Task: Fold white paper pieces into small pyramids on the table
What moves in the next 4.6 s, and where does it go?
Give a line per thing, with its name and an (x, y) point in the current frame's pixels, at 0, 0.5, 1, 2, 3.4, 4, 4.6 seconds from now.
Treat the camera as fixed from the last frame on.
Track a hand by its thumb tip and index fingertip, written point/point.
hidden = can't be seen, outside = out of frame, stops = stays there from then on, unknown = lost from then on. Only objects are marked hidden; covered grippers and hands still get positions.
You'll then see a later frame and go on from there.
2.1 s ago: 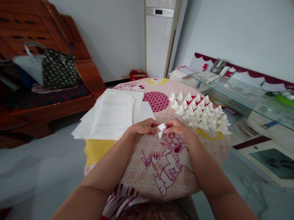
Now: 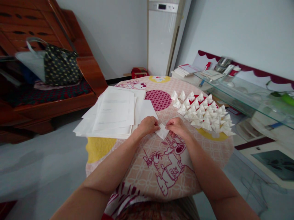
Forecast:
left hand: (158, 128)/(156, 129) (157, 127)/(159, 125) (158, 129)/(162, 129) (155, 131)/(162, 130) (155, 133)/(162, 127) stops
right hand: (164, 128)/(167, 129) (164, 128)/(166, 129) (168, 128)/(170, 128) (165, 137)/(166, 134) (165, 128)/(163, 129) (166, 130)/(167, 127) (165, 123)/(166, 120)

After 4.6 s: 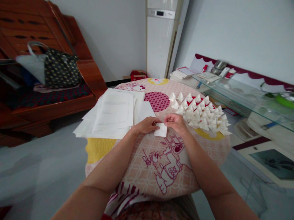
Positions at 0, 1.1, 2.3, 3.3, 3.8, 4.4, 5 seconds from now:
small folded white paper: (161, 130) (161, 121) (160, 123) (160, 130) (160, 132) stops
left hand: (159, 129)/(161, 126) (160, 123)/(155, 126) (159, 118)/(154, 123) (153, 127)/(157, 126) (156, 137)/(160, 129) (157, 134)/(160, 130) (154, 134)/(161, 135)
right hand: (164, 124)/(164, 120) (162, 120)/(165, 125) (163, 125)/(167, 128) (165, 129)/(166, 129) (167, 130)/(161, 131) (163, 135)/(162, 133) (164, 134)/(162, 134)

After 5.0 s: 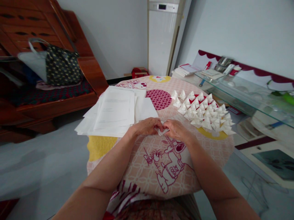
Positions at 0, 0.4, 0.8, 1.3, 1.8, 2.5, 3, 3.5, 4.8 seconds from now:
left hand: (155, 132)/(162, 133) (158, 135)/(162, 132) (157, 135)/(161, 131) (158, 132)/(160, 131) (158, 128)/(159, 130) (158, 126)/(156, 127) (156, 129)/(154, 130) (159, 129)/(157, 128) (157, 127)/(153, 127)

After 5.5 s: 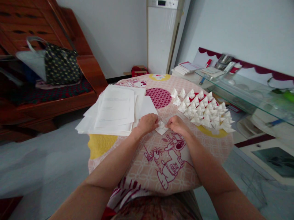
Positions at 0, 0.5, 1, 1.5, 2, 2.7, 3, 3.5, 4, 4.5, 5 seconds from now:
left hand: (157, 124)/(156, 123) (157, 124)/(162, 125) (157, 124)/(162, 125) (156, 125)/(162, 125) (155, 125)/(154, 125) (155, 127)/(153, 128) (154, 126)/(152, 127) (154, 126)/(151, 127) (150, 128)/(152, 126) (151, 127)/(152, 126) (161, 125)/(159, 123)
right hand: (166, 126)/(169, 129) (168, 127)/(169, 129) (166, 128)/(168, 129) (164, 125)/(165, 125) (162, 127)/(163, 127) (161, 127)/(163, 127) (161, 127)/(163, 127) (159, 126)/(162, 126) (160, 127)/(162, 127) (163, 127)/(164, 127) (166, 128)/(165, 127)

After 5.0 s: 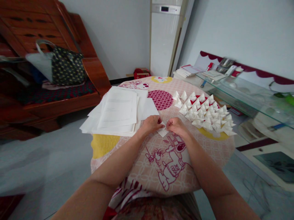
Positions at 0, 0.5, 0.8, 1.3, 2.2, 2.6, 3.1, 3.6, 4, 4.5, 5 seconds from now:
small folded white paper: (163, 130) (164, 117) (167, 118) (167, 122) (165, 126) (165, 125) (166, 126) stops
left hand: (162, 126)/(160, 125) (162, 115)/(160, 115) (166, 120)/(164, 120) (163, 120)/(160, 121) (159, 126)/(162, 126) (158, 128)/(161, 129) (160, 125)/(159, 127) (159, 124)/(158, 126) (158, 124)/(157, 125) (158, 124)/(157, 125) (161, 125)/(167, 126)
right hand: (167, 129)/(167, 128) (167, 117)/(168, 120) (167, 118)/(167, 118) (166, 123)/(165, 122) (168, 127)/(166, 128) (169, 130)/(170, 133) (171, 129)/(172, 130) (171, 127)/(174, 130) (171, 127)/(172, 130) (171, 127)/(173, 130) (173, 127)/(174, 128)

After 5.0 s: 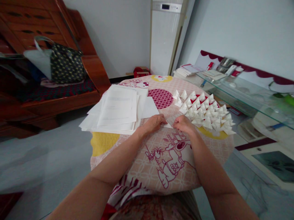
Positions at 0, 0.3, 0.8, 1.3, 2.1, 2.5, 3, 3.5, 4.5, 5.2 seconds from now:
left hand: (160, 124)/(167, 125) (160, 124)/(168, 125) (159, 123)/(167, 125) (160, 123)/(167, 125) (161, 125)/(166, 123) (157, 125)/(166, 121) (162, 125)/(160, 126) (164, 127)/(164, 125) (164, 122)/(165, 120) (163, 126)/(165, 120)
right hand: (173, 126)/(174, 127) (167, 125)/(170, 126) (174, 128)/(174, 128) (171, 124)/(172, 127) (165, 126)/(169, 125) (167, 126)/(170, 125) (168, 128)/(172, 129) (169, 130)/(174, 134) (170, 126)/(172, 133) (171, 124)/(173, 134)

